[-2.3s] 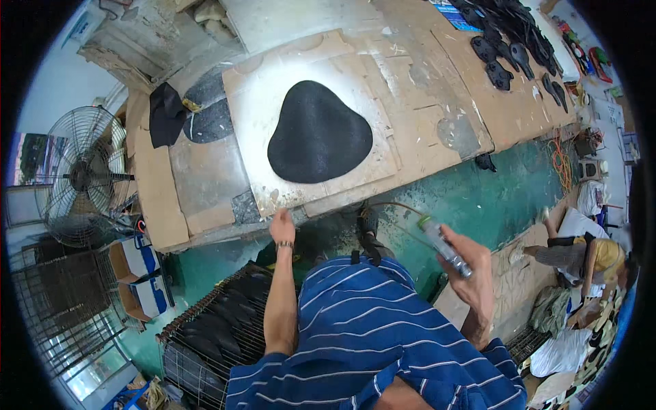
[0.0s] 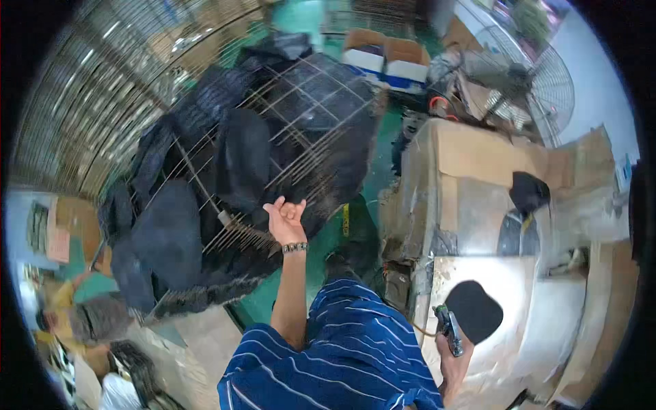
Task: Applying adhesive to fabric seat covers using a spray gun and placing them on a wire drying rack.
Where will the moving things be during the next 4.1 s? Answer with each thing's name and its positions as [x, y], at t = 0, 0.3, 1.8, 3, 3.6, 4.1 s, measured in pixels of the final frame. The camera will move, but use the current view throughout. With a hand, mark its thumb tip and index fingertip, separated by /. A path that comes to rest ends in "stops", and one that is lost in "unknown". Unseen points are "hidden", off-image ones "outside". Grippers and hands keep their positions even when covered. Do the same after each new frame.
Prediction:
metal spray gun with green nozzle: [450, 330] [450, 316] [449, 343] [419, 370] [417, 372] [423, 378]
black fabric seat cover: [475, 311] [475, 311] [475, 311] [475, 311] [475, 311] [494, 314]
left hand: [266, 206]/[283, 198] [328, 216]/[324, 221] [359, 217]/[360, 219] [380, 230]/[382, 231] [443, 253]/[450, 247] [451, 253]/[452, 252]
right hand: [442, 338]/[448, 320] [442, 322]/[460, 309] [437, 345]/[462, 342] [408, 373]/[432, 370] [405, 373]/[433, 373] [415, 370]/[437, 377]

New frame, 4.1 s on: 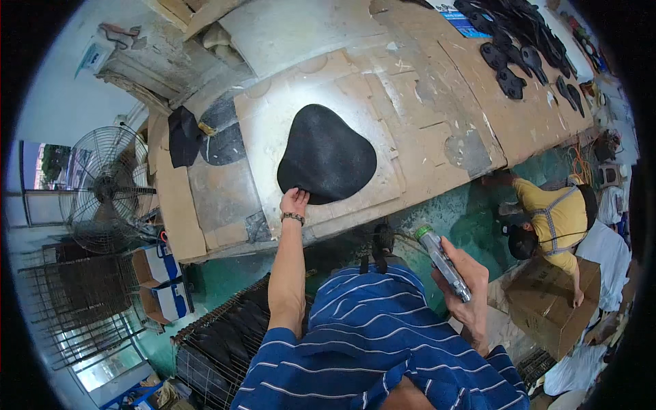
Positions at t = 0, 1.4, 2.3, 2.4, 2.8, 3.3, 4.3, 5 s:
metal spray gun with green nozzle: [444, 263] [281, 309] [305, 301] [313, 296] [418, 252] [418, 245] [395, 253] [419, 265]
black fabric seat cover: [325, 157] [155, 383] [198, 375] stops
left hand: [294, 189]/[293, 187] [149, 405]/[153, 407] [202, 390]/[196, 396] [209, 370]/[201, 370] [303, 309]/[303, 305] [299, 302]/[303, 300] [300, 297]/[302, 294] [300, 270]/[302, 266]
right hand: [433, 275]/[442, 239] [307, 287]/[291, 270] [323, 298]/[304, 275] [333, 300]/[315, 275] [418, 268]/[416, 233] [419, 258]/[420, 225] [402, 267]/[396, 232] [417, 278]/[413, 245]

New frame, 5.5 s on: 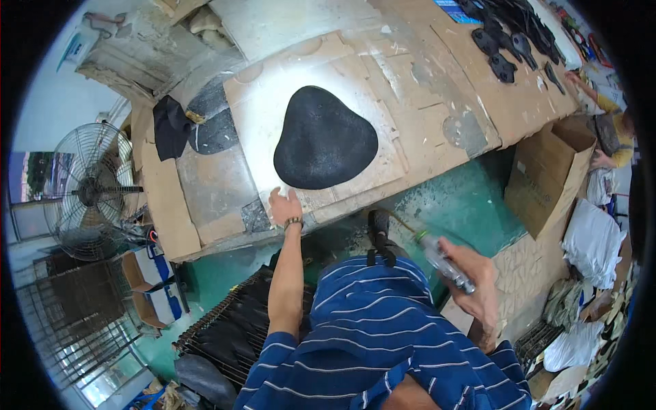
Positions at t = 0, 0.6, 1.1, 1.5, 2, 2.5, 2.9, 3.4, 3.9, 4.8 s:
metal spray gun with green nozzle: [444, 262] [455, 248] [448, 219] [377, 106] [361, 121] stops
black fabric seat cover: [323, 141] [331, 139] [249, 131] [207, 353] [205, 401] [186, 365] [170, 320] [162, 338] [147, 317] [139, 371]
left hand: [291, 191]/[281, 191] [288, 180]/[282, 178] [222, 161]/[219, 141] [223, 320]/[201, 302] [229, 375]/[210, 366] [197, 377]/[180, 367] outside unknown
right hand: [451, 276]/[444, 237] [462, 266]/[463, 216] [446, 230]/[440, 201] [374, 128]/[374, 98] [301, 221]/[308, 220] [202, 306]/[205, 307] [144, 291]/[145, 294] [134, 300]/[145, 303] [119, 280]/[131, 290] [120, 365]/[121, 365]

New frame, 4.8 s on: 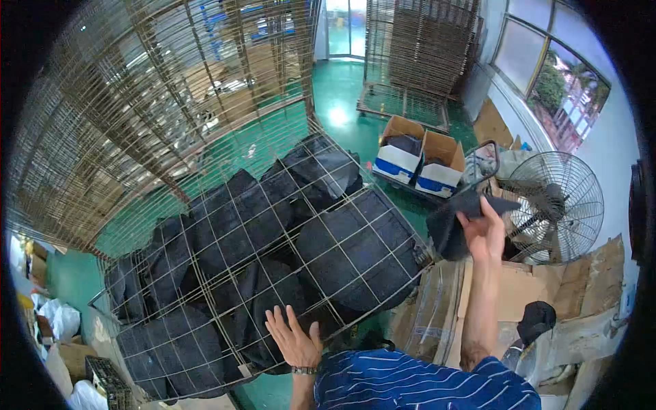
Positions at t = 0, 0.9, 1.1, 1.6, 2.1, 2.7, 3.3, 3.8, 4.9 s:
black fabric seat cover: [461, 220] [310, 163] stops
wire grid rack shelf: [251, 272] [254, 262] [385, 281] stops
left hand: [313, 322]/[289, 308] [316, 325]/[301, 312] [321, 329]/[307, 312] [330, 326]/[318, 301] [342, 321]/[336, 303] [356, 354]/[361, 345] [352, 344]/[353, 346] [358, 349]/[360, 351] [366, 356]/[368, 355]
right hand: [485, 198]/[479, 191] [309, 215]/[302, 212] [390, 295]/[384, 285] outside outside outside outside outside outside

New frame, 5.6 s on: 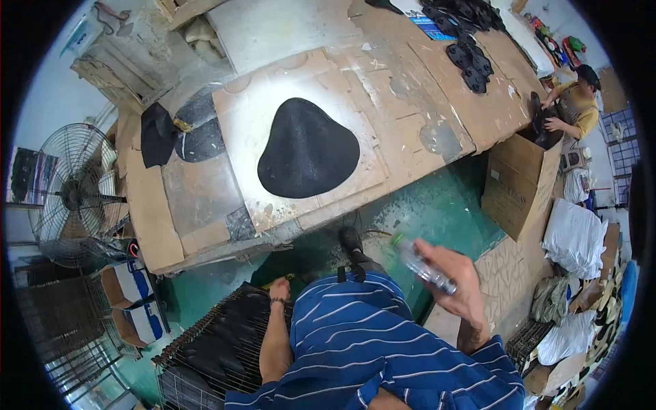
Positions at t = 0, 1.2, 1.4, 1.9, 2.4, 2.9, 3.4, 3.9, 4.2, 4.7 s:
metal spray gun with green nozzle: [423, 265] [421, 236] [401, 235] [334, 248] [293, 292] [350, 262] [411, 253] [444, 245] [401, 253] [410, 213]
black fabric seat cover: [306, 152] [301, 144] [244, 153] outside outside outside stops
left hand: [286, 280]/[286, 278] [269, 163]/[272, 160] [222, 182]/[224, 164] outside outside outside [254, 284]/[247, 279] [290, 322]/[294, 324] [277, 299]/[278, 296] [288, 309]/[290, 306]
right hand: [431, 276]/[424, 239] [422, 251]/[423, 219] [405, 252]/[398, 220] [345, 259]/[318, 243] [307, 300]/[283, 287] [358, 276]/[340, 243] [417, 264]/[408, 229] [443, 260]/[439, 225] [413, 266]/[393, 227] [417, 230]/[404, 192]

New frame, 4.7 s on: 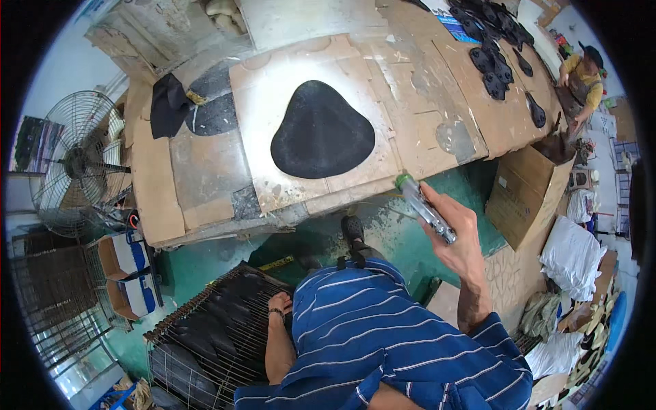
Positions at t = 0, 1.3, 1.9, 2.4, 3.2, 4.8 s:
metal spray gun with green nozzle: [425, 209] [461, 255] [457, 226] [441, 218] [351, 323] [442, 206]
black fabric seat cover: [321, 134] [331, 129] [340, 105] outside outside hidden
left hand: [283, 294]/[286, 291] [285, 174]/[277, 166] [277, 132]/[279, 115] [174, 337]/[141, 295] outside [301, 309]/[299, 309]
right hand: [430, 228]/[422, 187] [456, 268]/[461, 230] [452, 240]/[455, 205] [448, 232]/[430, 205] [366, 327]/[335, 321] [448, 224]/[440, 186]

